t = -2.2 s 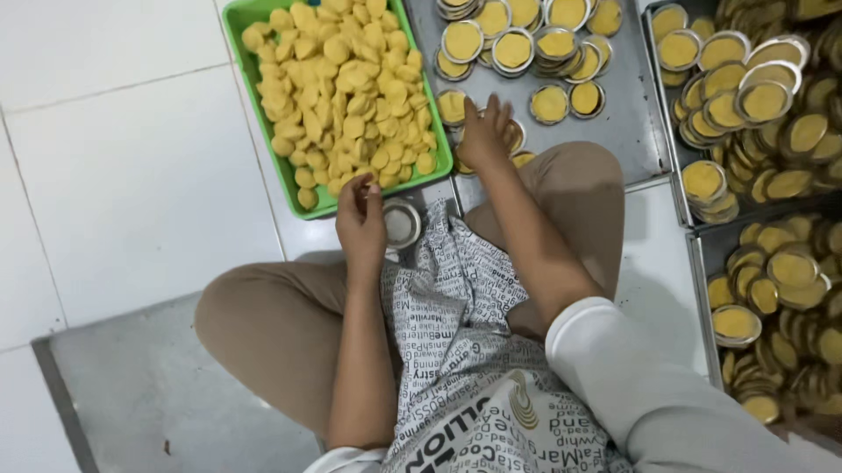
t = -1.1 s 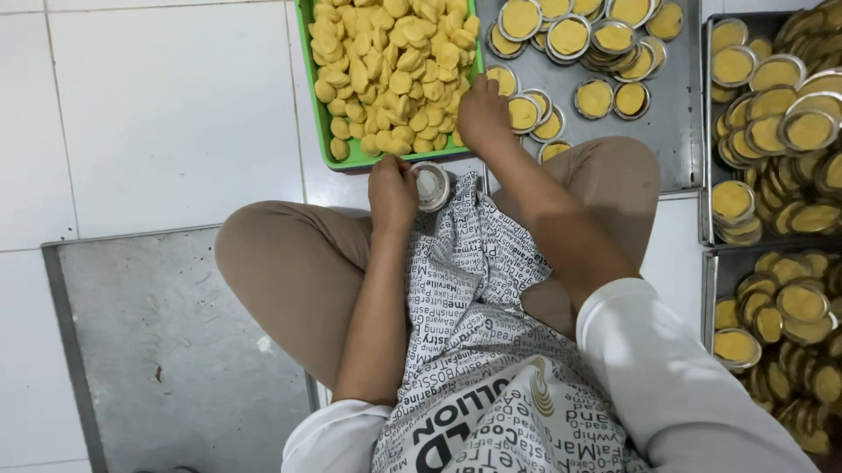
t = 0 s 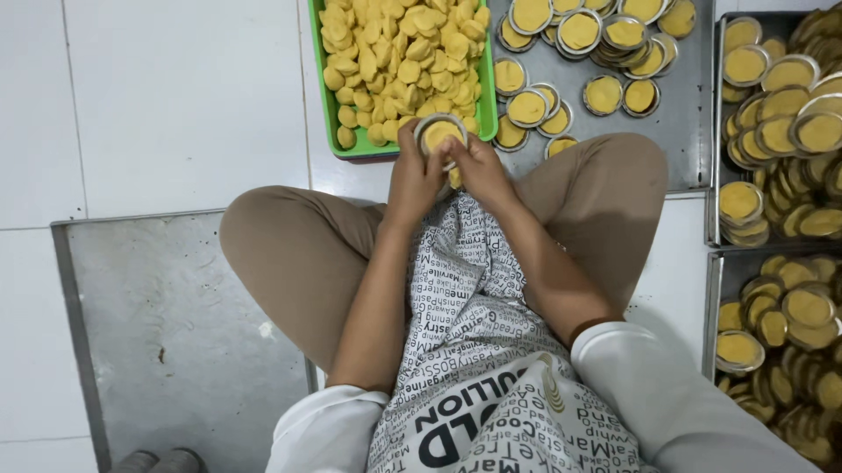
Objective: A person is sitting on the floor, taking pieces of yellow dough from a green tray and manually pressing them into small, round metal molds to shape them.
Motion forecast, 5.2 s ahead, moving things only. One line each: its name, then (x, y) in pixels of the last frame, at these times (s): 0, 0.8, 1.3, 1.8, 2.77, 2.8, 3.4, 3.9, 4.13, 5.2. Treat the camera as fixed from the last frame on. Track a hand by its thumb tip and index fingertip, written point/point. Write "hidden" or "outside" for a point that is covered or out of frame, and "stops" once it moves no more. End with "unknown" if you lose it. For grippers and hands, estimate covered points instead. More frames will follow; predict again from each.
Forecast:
round metal mold: (441, 137) (475, 114) (555, 62) (555, 62) (555, 62) (555, 62) (555, 62) hidden hidden hidden
round metal mold: hidden (440, 175) (435, 172) (418, 135) (445, 146) (444, 148) (499, 93) (566, 66) stops
round metal mold: hidden hidden hidden hidden hidden hidden (449, 174) (430, 173) (421, 147) (454, 141)
yellow dough piece: (441, 137) (474, 115) (555, 62) (555, 62) (555, 62) (555, 62) (555, 62) hidden hidden hidden
yellow dough piece: (454, 176) (501, 147) (502, 116) (429, 138) (446, 147) (446, 148) (499, 94) (566, 66) stops
yellow dough piece: hidden hidden hidden (462, 135) (467, 176) (467, 177) (517, 133) (499, 106) (446, 122) (454, 141)
left hand: (449, 141)/(425, 120) (425, 142)/(428, 133) (417, 162)/(410, 158) (419, 132)/(409, 130) (441, 137)/(436, 127) (436, 135)/(435, 127) (451, 140)/(447, 122) (410, 157)/(408, 157) (410, 141)/(403, 147) (469, 147)/(445, 120)
right hand: (448, 133)/(436, 140) (493, 106)/(489, 122) (488, 127)/(499, 104) (437, 140)/(446, 130) (464, 121)/(443, 140) (464, 120)/(442, 140) (512, 83)/(500, 96) (492, 110)/(511, 100) (447, 130)/(458, 105) (470, 119)/(455, 145)

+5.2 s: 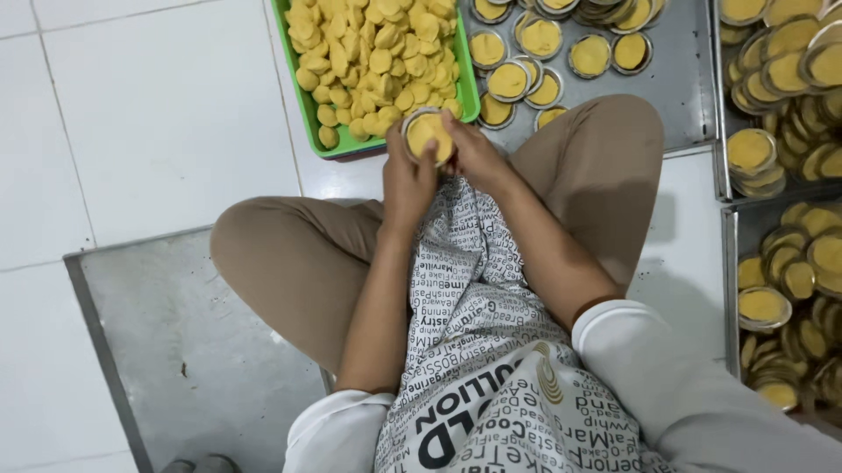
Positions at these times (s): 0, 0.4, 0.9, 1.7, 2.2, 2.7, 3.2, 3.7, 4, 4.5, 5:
round metal mold: (428, 135) (487, 54) (544, 32) (544, 32) (544, 32) (544, 32) (544, 32) (544, 32) (544, 32) hidden hidden
round metal mold: hidden (417, 170) (417, 170) (413, 166) (407, 134) (417, 139) (419, 133) (437, 159) (516, 32) (540, 36) (540, 36)
yellow dough piece: (428, 135) (487, 54) (544, 32) (544, 32) (544, 32) (544, 32) (544, 32) (544, 32) (544, 32) hidden hidden
yellow dough piece: hidden hidden hidden (440, 114) (410, 134) (417, 141) (419, 133) (437, 159) (516, 32) (540, 36) (540, 36)
left hand: (442, 140)/(414, 115) (406, 133)/(406, 123) (398, 143)/(397, 132) (397, 153)/(388, 152) (395, 129)/(390, 136) (417, 133)/(407, 118) (411, 130)/(397, 105) (436, 153)/(431, 130) (391, 138)/(392, 127) (399, 162)/(402, 145) (395, 159)/(389, 156)
right hand: (442, 109)/(432, 137) (501, 52)/(498, 51) (446, 90)/(449, 87) (444, 110)/(450, 100) (412, 150)/(414, 128) (428, 120)/(418, 132) (437, 122)/(423, 131) (436, 137)/(436, 139) (516, 42)/(521, 32) (411, 63)/(405, 51) (381, 106)/(381, 86)

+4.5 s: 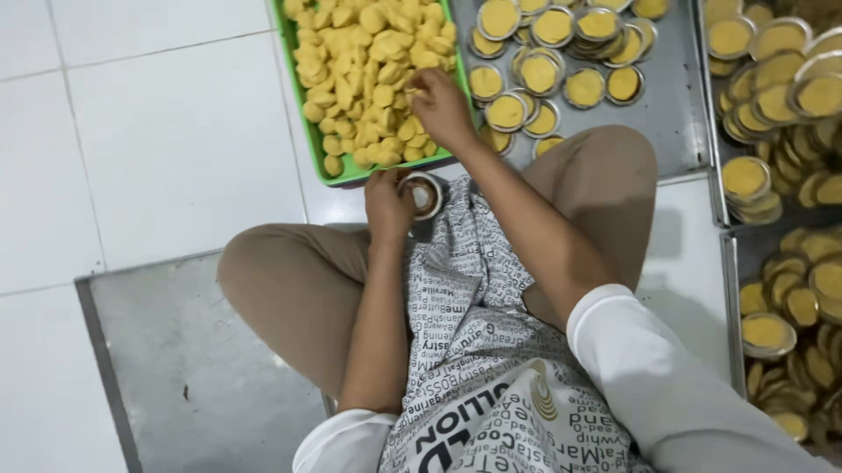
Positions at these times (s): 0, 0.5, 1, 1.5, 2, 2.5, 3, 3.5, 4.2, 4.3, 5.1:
round metal mold: (420, 196) (420, 196) (420, 196) (420, 196) (416, 187) (403, 162) (410, 165) (425, 170) (507, 88) stops
round metal mold: hidden hidden hidden hidden hidden hidden hidden hidden (413, 183) (414, 180) (412, 158)
yellow dough piece: hidden hidden hidden hidden (428, 129) (410, 162) (410, 165) (425, 170) (506, 88) stops
yellow dough piece: hidden hidden hidden hidden hidden (433, 168) (439, 192) (461, 187) (470, 123) (453, 132) (412, 158)
left hand: (404, 187)/(407, 171) (400, 184)/(394, 181) (404, 178)/(397, 180) (405, 178)/(398, 179) (406, 172)/(395, 183) (404, 160)/(393, 164) (410, 157)/(396, 143) (418, 159)/(408, 137) (397, 174)/(388, 172) (398, 171)/(385, 171) (416, 157)/(395, 142)
right hand: (416, 96)/(410, 85) (387, 135)/(387, 116) (396, 98)/(374, 53) (405, 117)/(388, 81) (429, 139)/(425, 124) (410, 173)/(417, 158) (427, 150)/(411, 166) (434, 158)/(431, 168) (467, 132)/(473, 119) (448, 145)/(452, 120) (425, 154)/(422, 165)

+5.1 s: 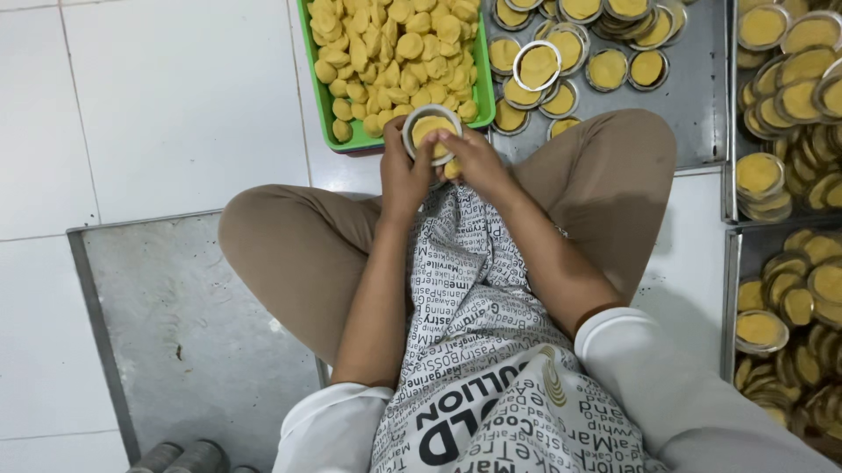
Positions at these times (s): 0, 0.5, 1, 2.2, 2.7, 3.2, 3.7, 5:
round metal mold: (432, 134) (447, 145) (575, 42) (575, 42) (575, 42) hidden hidden hidden
round metal mold: hidden hidden (419, 171) (426, 136) (448, 150) (571, 43) stops
round metal mold: hidden hidden hidden hidden hidden (433, 167) (425, 167) (432, 136)
yellow dough piece: (432, 134) (447, 145) (575, 42) (575, 42) (575, 42) hidden hidden hidden
yellow dough piece: (451, 169) (472, 172) (523, 89) (429, 139) (449, 150) (571, 43) stops
left hand: (435, 132)/(413, 116) (445, 138)/(436, 118) (409, 155)/(413, 142) (422, 125)/(416, 116) (435, 130)/(442, 114) (416, 131)/(418, 121) (413, 157)/(410, 140) (413, 119)/(418, 110)
right hand: (443, 131)/(439, 142) (459, 116)/(444, 137) (539, 58)/(538, 61) (445, 134)/(438, 128) (451, 129)/(453, 135) (541, 50)/(537, 55) (424, 121)/(463, 96) (429, 124)/(428, 119)

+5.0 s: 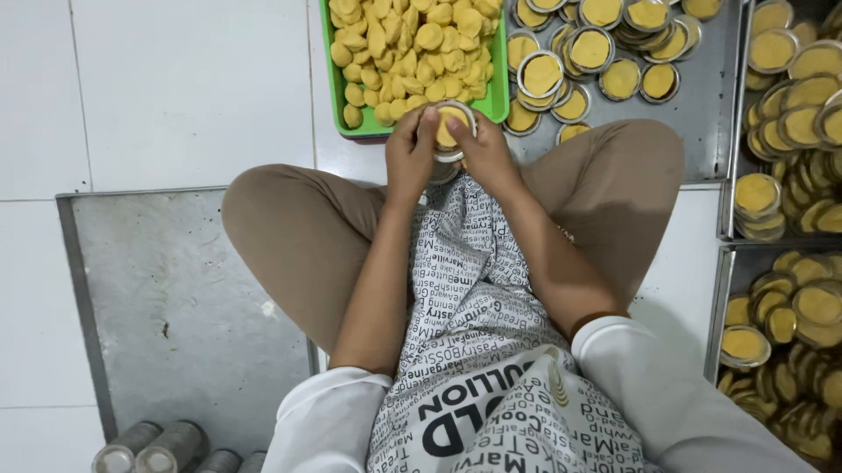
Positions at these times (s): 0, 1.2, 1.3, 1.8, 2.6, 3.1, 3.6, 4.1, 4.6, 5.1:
round metal mold: (450, 130) (583, 30) (599, 29) stops
round metal mold: hidden (436, 162) (436, 162) (436, 154) (438, 158) (438, 157) (439, 160) (435, 118) (452, 128) (464, 155)
yellow dough piece: (450, 129) (583, 30) (599, 29) stops
yellow dough piece: hidden (559, 76) (554, 75) (454, 120) (463, 118) (463, 119) (463, 119) (441, 125) (452, 131) (466, 157)
left hand: (434, 111)/(438, 102) (422, 150)/(422, 135) (419, 151)/(421, 142) (421, 145)/(413, 141) (418, 146)/(418, 140) (417, 143)/(415, 140) (414, 152)/(413, 142) (430, 121)/(414, 120) (452, 124)/(447, 98) (468, 131)/(464, 118)
right hand: (449, 118)/(446, 113) (579, 40)/(577, 50) (574, 46)/(571, 48) (454, 121)/(452, 103) (466, 124)/(474, 106) (465, 125)/(472, 109) (466, 125)/(474, 110) (438, 133)/(445, 114) (469, 115)/(458, 127) (465, 126)/(464, 140)

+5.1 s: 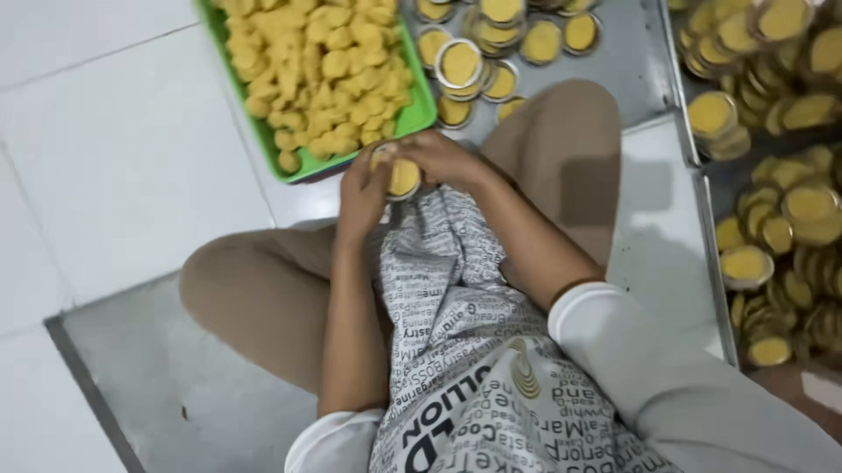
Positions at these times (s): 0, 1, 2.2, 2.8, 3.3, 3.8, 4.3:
round metal mold: (397, 173) (493, 18) stops
round metal mold: hidden (377, 182) (365, 161) (346, 150) (343, 143) (353, 148) (393, 155)
yellow dough piece: (400, 175) (493, 18) stops
yellow dough piece: hidden hidden (392, 97) (363, 134) (343, 141) (354, 150) (394, 156)
clump of yellow dough pieces: hidden hidden (406, 100) (379, 139) (380, 113) (379, 120) hidden
left hand: (388, 152)/(385, 139) (352, 176)/(351, 169) (350, 162)/(349, 168) (356, 144)/(360, 143) (341, 141)/(335, 132) (338, 141)/(343, 129) (373, 143)/(374, 126)
right hand: (390, 145)/(395, 158) (377, 96)/(385, 52) (405, 97)/(411, 84) (366, 158)/(354, 104) (369, 127)/(374, 100) (361, 135)/(351, 144) (385, 136)/(388, 136)

